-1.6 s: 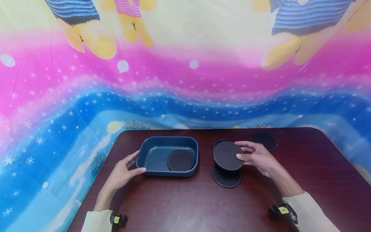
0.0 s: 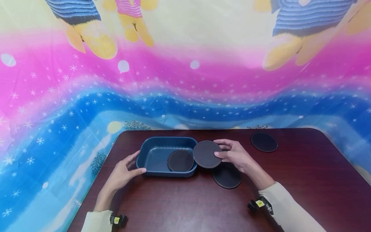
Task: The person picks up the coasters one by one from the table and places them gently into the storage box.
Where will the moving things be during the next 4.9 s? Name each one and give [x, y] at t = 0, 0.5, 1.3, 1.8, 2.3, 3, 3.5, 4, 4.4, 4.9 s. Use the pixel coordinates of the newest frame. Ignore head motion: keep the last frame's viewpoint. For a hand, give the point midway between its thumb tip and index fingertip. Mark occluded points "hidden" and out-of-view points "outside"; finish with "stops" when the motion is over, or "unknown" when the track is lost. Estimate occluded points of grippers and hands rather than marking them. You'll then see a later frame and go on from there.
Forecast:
round dark brown coaster: [208, 155] [201, 153] [193, 153] [188, 152] [184, 153] [180, 154] [180, 156] [183, 160] stops
right hand: [216, 147] [210, 147] [201, 145] [196, 145] [191, 146] [186, 147] [185, 149] [194, 145] [214, 150] [231, 161]

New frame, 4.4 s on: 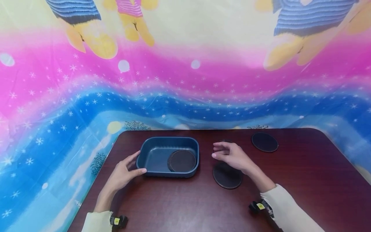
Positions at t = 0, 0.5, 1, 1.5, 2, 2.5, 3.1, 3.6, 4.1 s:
round dark brown coaster: [228, 175] [228, 175] [226, 175] [225, 178] [225, 178] [226, 176] [228, 176] [227, 171] [225, 167]
right hand: [215, 150] [232, 161] [229, 167] [228, 173] [227, 176] [230, 172] [232, 168] [234, 163] [234, 159]

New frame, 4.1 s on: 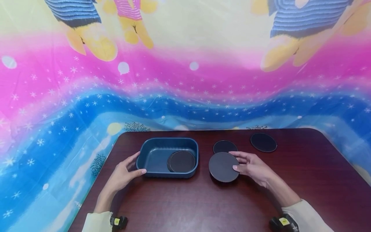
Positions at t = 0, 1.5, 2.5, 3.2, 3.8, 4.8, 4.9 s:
round dark brown coaster: [224, 167] [206, 156] [194, 155] [186, 154] [183, 153] stops
right hand: [233, 160] [216, 150] [203, 149] [195, 147] [192, 147] [189, 147] [189, 147]

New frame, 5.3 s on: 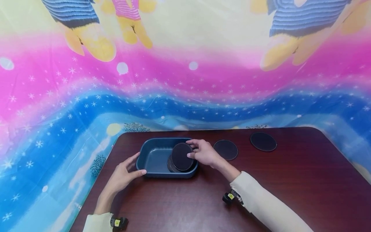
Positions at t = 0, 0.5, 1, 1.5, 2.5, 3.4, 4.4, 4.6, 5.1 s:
right hand: [188, 149] [201, 144] [221, 142] [230, 140] [229, 147] [230, 145] [236, 145] stops

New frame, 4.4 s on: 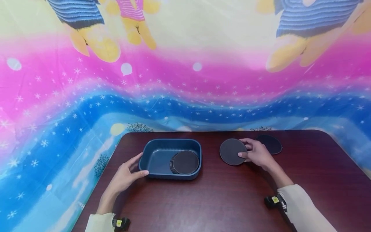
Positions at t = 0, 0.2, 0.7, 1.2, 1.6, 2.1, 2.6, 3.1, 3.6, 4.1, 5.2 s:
round dark brown coaster: [233, 152] [233, 153] [234, 152] [234, 152] [233, 152] [229, 153] [223, 154] [218, 154] [215, 154] [212, 153] [203, 153]
right hand: [240, 147] [241, 149] [242, 148] [243, 148] [241, 148] [237, 148] [231, 150] [227, 150] [223, 149] [219, 149] [211, 149]

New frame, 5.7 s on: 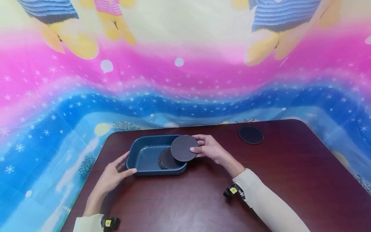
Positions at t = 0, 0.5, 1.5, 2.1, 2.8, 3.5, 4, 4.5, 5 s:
round dark brown coaster: [185, 148] [181, 148] [175, 148] [174, 149] [175, 154] stops
right hand: [192, 144] [188, 144] [180, 142] [178, 143] [181, 142] [221, 132] [240, 128] [251, 127] [255, 128]

